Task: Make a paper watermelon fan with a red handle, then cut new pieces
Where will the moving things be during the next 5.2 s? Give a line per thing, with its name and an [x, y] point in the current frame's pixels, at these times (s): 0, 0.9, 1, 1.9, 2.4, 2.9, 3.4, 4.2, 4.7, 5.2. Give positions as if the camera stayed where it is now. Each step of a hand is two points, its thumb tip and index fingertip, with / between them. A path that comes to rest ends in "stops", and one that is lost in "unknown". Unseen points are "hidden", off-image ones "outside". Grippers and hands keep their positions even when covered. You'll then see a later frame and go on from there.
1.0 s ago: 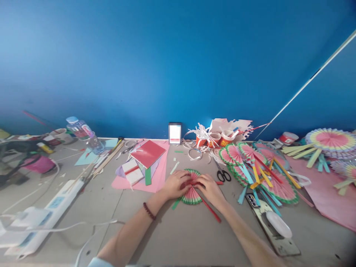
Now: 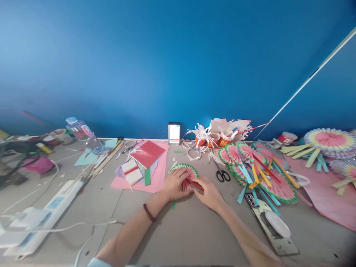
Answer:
pleated watermelon paper fan with red handle: [185, 178] [185, 171] [187, 166] [181, 162] [182, 163] [183, 163] [182, 163] stops
left hand: [191, 191]/[191, 175] [172, 168]/[173, 164] [173, 167]/[173, 164] [181, 169]/[185, 167] [183, 170]/[186, 168] [184, 170]/[190, 169] [182, 170]/[189, 169] [180, 169]/[185, 165] [183, 170]/[187, 166] [181, 169]/[184, 165]
right hand: [195, 188]/[190, 181] [198, 181]/[196, 177] [200, 179]/[198, 174] [198, 181]/[194, 177] [199, 181]/[195, 178] [202, 179]/[199, 174] [198, 179]/[197, 176] [210, 172]/[207, 173] [203, 177]/[201, 178] [200, 182]/[194, 181]

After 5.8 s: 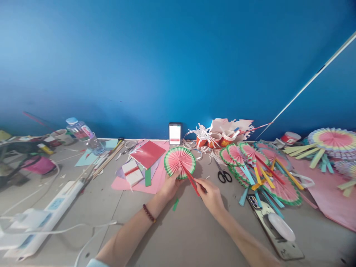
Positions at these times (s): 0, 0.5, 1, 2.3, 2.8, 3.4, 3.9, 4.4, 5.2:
pleated watermelon paper fan with red handle: [180, 163] [179, 162] [181, 162] [182, 162] [179, 162] [179, 162] [189, 167] [193, 171] [191, 169]
right hand: [199, 184]/[193, 181] [197, 185]/[193, 181] [196, 185]/[193, 179] [194, 186]/[190, 189] [197, 186]/[192, 181] [194, 186]/[194, 185] [200, 183]/[197, 179] [204, 180]/[201, 180] [201, 182]/[197, 180]

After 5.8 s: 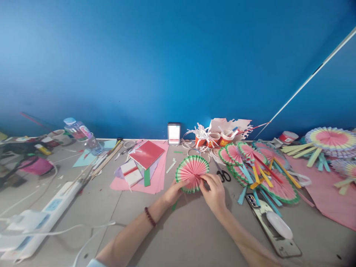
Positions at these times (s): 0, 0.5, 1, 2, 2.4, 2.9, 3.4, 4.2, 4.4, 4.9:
pleated watermelon paper fan with red handle: [192, 174] [193, 176] [194, 177] [197, 178] [229, 161] [266, 161] [278, 181] [278, 184] stops
small green paper scrap: [174, 206] [174, 206] [174, 206] [174, 206] [174, 206] [174, 206] [174, 206] [175, 191] [177, 174] [181, 166]
left hand: [190, 180]/[194, 175] [187, 176]/[191, 176] [186, 173]/[191, 178] [178, 167]/[183, 172] [182, 170]/[188, 174] [191, 183]/[193, 182] [184, 178]/[188, 175] [155, 171]/[161, 163] stops
right hand: [204, 180]/[200, 178] [204, 180]/[200, 181] [202, 180]/[199, 179] [204, 178]/[200, 179] [236, 164]/[233, 164] [257, 154]/[257, 153] [246, 150]/[244, 148] [169, 179]/[166, 168] [173, 164]/[172, 156] [184, 153]/[179, 150]

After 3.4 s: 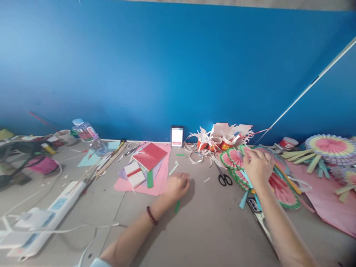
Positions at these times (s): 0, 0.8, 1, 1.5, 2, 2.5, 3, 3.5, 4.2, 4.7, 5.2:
pink paper sheet: [160, 174] [160, 174] [160, 174] [160, 174] [160, 174] [163, 163] [162, 160] [161, 162] [161, 166] [155, 159] [155, 163]
small green paper scrap: [177, 207] [178, 193] [180, 176] [184, 169] [187, 162] [187, 162] [187, 162] [187, 162] [187, 162] [187, 162] hidden
left hand: [187, 180]/[190, 178] [158, 173]/[164, 165] [159, 172]/[165, 165] [159, 172]/[165, 165] [164, 173]/[164, 165] [164, 172]/[163, 166] [161, 170]/[159, 164] [158, 170]/[160, 166] [159, 168]/[161, 166] [160, 166]/[161, 162] [158, 164]/[159, 160]
right hand: [247, 155]/[246, 153] [171, 181]/[168, 170] [176, 166]/[174, 158] [186, 155]/[181, 153] [168, 169]/[164, 165] [168, 172]/[164, 164] [165, 172]/[160, 164] [165, 168]/[162, 160] [161, 162]/[159, 161] [162, 154]/[158, 156] [166, 148]/[161, 150]

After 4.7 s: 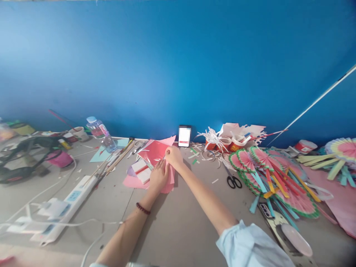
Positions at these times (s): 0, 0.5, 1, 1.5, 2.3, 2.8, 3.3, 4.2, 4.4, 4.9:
pink paper sheet: [167, 157] [171, 160] [176, 157] [192, 152] [200, 192] [198, 190] [193, 191] [195, 189] [192, 187] [200, 178]
left hand: [167, 165]/[168, 161] [165, 162]/[166, 159] [166, 162]/[169, 163] [172, 164]/[174, 163] [179, 170]/[181, 172] [177, 168]/[179, 171] [174, 168]/[174, 166] [174, 167]/[175, 167] unknown
right hand: [169, 153]/[166, 155] [174, 147]/[169, 149] [183, 142]/[176, 141] [214, 145]/[210, 144] [222, 188]/[216, 181] [214, 186]/[210, 181] [208, 194]/[203, 191] [215, 195]/[210, 194] [216, 197]/[211, 197] [222, 176]/[216, 177]

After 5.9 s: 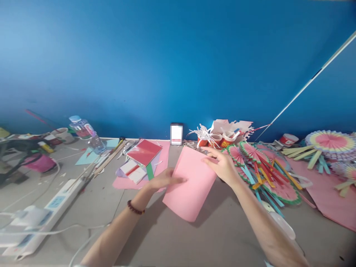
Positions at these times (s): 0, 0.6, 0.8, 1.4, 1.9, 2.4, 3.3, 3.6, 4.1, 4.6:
pink paper sheet: [191, 182] [183, 151] [182, 154] [185, 153] [186, 154] [186, 154] [186, 154] [186, 154] [181, 153] [180, 153]
left hand: [185, 182]/[187, 180] [179, 156]/[178, 158] [178, 157]/[178, 157] [179, 158]/[182, 160] [179, 159]/[182, 161] [180, 160]/[181, 160] [180, 160]/[181, 162] [180, 160]/[181, 161] [178, 158]/[180, 159] [178, 158]/[178, 160]
right hand: [203, 159]/[201, 148] [193, 159]/[196, 145] [190, 163]/[189, 154] [188, 164]/[188, 163] [188, 164]/[188, 164] [187, 164]/[188, 164] [187, 164]/[187, 164] [187, 164]/[188, 163] [188, 163]/[187, 160] [190, 163]/[188, 160]

